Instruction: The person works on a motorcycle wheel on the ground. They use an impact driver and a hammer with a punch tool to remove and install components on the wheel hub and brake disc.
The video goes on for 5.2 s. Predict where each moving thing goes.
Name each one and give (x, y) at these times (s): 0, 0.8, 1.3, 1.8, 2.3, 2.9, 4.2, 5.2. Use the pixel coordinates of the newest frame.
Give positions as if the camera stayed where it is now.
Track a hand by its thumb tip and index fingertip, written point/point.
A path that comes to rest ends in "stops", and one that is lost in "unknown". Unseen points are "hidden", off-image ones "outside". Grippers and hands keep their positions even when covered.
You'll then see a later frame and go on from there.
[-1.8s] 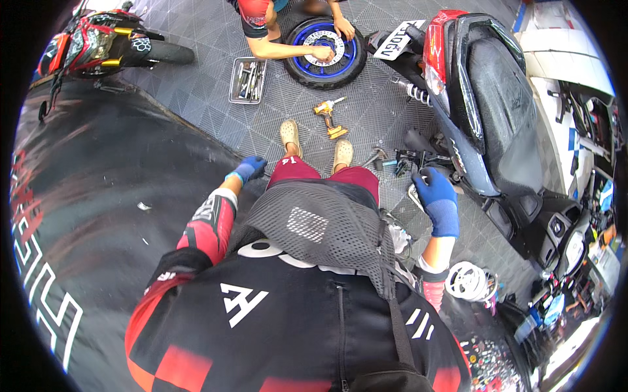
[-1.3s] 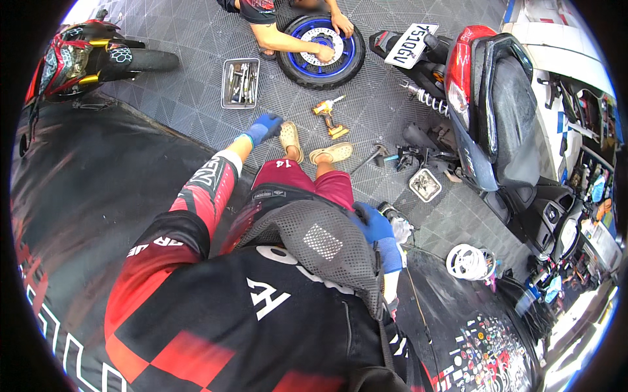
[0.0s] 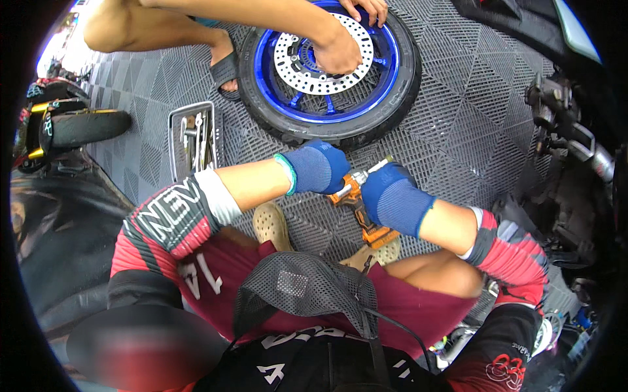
blue motorcycle wheel with brake disc: (329, 63) (344, 73) (336, 72) (333, 74) (333, 76) (335, 69) (337, 64) (333, 132)
orange cordless impact driver: (361, 201) (359, 200) (362, 202) (360, 204) (363, 208) (374, 205) (399, 200) (399, 200)
short metal socket: hidden hidden hidden hidden hidden hidden (243, 69) (315, 111)
left hand: (338, 182)/(332, 173) (326, 101)/(321, 102) (323, 117)/(322, 113) (313, 127)/(307, 128) (303, 117)/(298, 121) (285, 68)/(290, 58) (230, 90)/(237, 88) (314, 126)/(322, 109)
right hand: (374, 207)/(378, 198) (355, 201)/(356, 198) (356, 207)/(353, 203) (355, 204)/(351, 201) (355, 213)/(353, 202) (382, 195)/(365, 165) (326, 106)/(336, 100) (348, 181)/(358, 171)

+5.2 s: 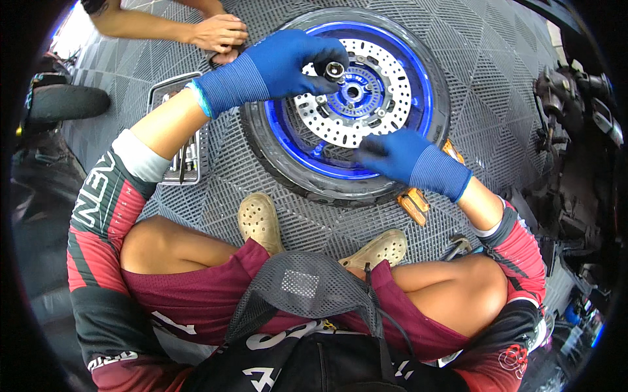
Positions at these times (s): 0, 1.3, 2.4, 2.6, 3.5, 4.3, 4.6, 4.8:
blue motorcycle wheel with brake disc: (348, 102) (336, 115) (353, 111) (354, 112) (358, 114) (360, 112) (361, 108) (360, 106)
short metal socket: (335, 71) hidden (310, 86) (308, 88) (383, 93) (382, 103) (389, 103) (389, 104)
left hand: (331, 88)/(343, 69) (335, 66)/(331, 58) (311, 100)/(325, 88) (310, 101)/(326, 92) (384, 112)/(394, 104) (381, 122)/(396, 112) (390, 119)/(395, 105) (392, 119)/(394, 107)
right hand: (365, 161)/(373, 152) (392, 128)/(385, 98) (384, 179)/(387, 167) (385, 176)/(387, 167) (385, 178)/(391, 171) stops

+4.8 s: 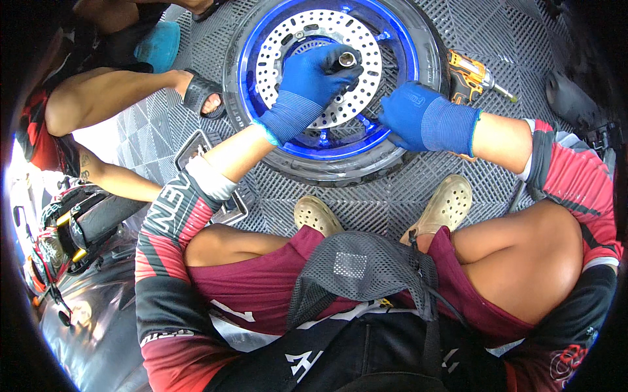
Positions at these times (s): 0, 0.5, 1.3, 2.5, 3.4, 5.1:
short metal socket: (346, 60) (272, 29) (286, 25) (258, 34) (265, 44) (255, 49)
left hand: (358, 71)/(355, 59) (290, 33)/(292, 22) (297, 34)/(296, 20) (273, 40)/(274, 32) (277, 48)/(273, 39) (283, 56)/(295, 55)
right hand: (398, 132)/(402, 119) (397, 134)/(402, 119) (396, 131)/(403, 120) (400, 132)/(392, 117) stops

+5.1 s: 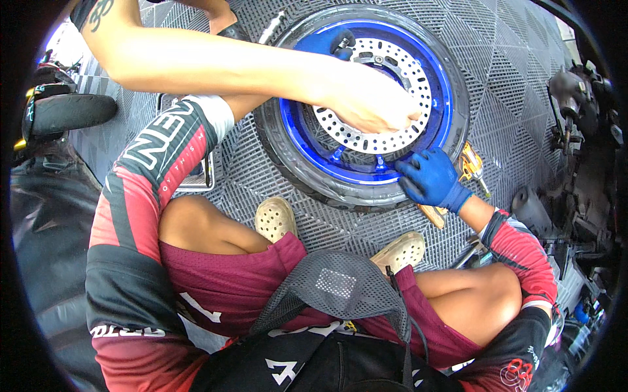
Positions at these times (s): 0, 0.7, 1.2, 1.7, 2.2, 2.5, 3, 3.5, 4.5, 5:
short metal socket: (343, 43) (335, 42) hidden hidden hidden (179, 128) hidden hidden hidden hidden
left hand: (362, 67)/(372, 73) (346, 52)/(347, 46) (297, 37)/(299, 35) (219, 83)/(222, 89) (196, 118)/(196, 119) (184, 132)/(184, 123) (294, 100)/(296, 77) (331, 112)/(342, 100) (395, 111)/(406, 113) (284, 57)/(295, 64)
right hand: (405, 181)/(402, 166) (406, 181)/(403, 167) (403, 180)/(402, 168) (423, 142)/(426, 131) (418, 129)/(417, 111) (415, 128)/(413, 112) (412, 127)/(414, 107) (421, 154)/(424, 136) (396, 74)/(387, 48) (451, 120)/(449, 104)

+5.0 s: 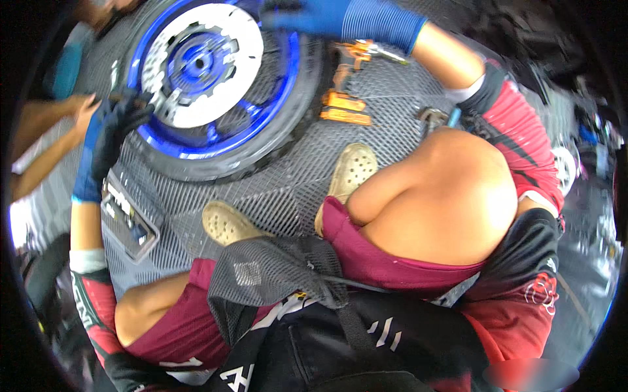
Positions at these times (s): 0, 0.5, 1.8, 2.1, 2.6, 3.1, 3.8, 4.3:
left hand: (125, 97)/(141, 91) (135, 79)/(146, 69) (117, 187)/(119, 191) (128, 184)/(129, 185) (133, 184)/(134, 185) (142, 193)/(137, 198) (137, 203)/(134, 199) (146, 190)/(128, 176)
right hand: (274, 24)/(271, 12) (385, 172)/(389, 170) (393, 97)/(393, 97) (446, 130)/(441, 127) (526, 128)/(503, 103) (355, 158)/(348, 132) (286, 177)/(277, 160) (256, 188)/(252, 174)

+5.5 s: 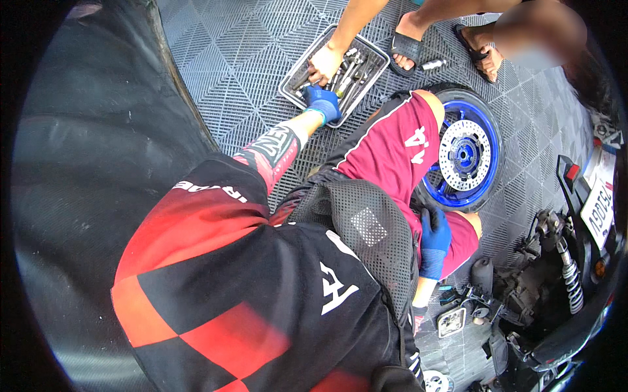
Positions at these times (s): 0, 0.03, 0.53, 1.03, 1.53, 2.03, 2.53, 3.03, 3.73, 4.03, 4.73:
steel punch rod: hidden hidden (316, 81) (340, 92) (474, 200) (442, 218) (438, 224) (493, 190) (480, 138) (479, 141) (482, 145)
left hand: (334, 112)/(327, 105) (338, 112)/(331, 106) (331, 107)/(326, 99) (337, 103)/(324, 98) (438, 188)/(451, 178) (428, 203)/(444, 199) (425, 212)/(451, 209) (450, 179)/(454, 170) (459, 152)/(466, 142) (458, 153)/(464, 143) (466, 147)/(469, 138)
right hand: (425, 213)/(430, 208) (426, 214)/(431, 209) (428, 214)/(433, 210) (430, 211)/(435, 203) (467, 196)/(455, 188) (439, 232)/(448, 220) (433, 233)/(436, 220) (487, 187)/(485, 175) (491, 142)/(492, 138) (490, 146)/(489, 141) (485, 154)/(486, 145)

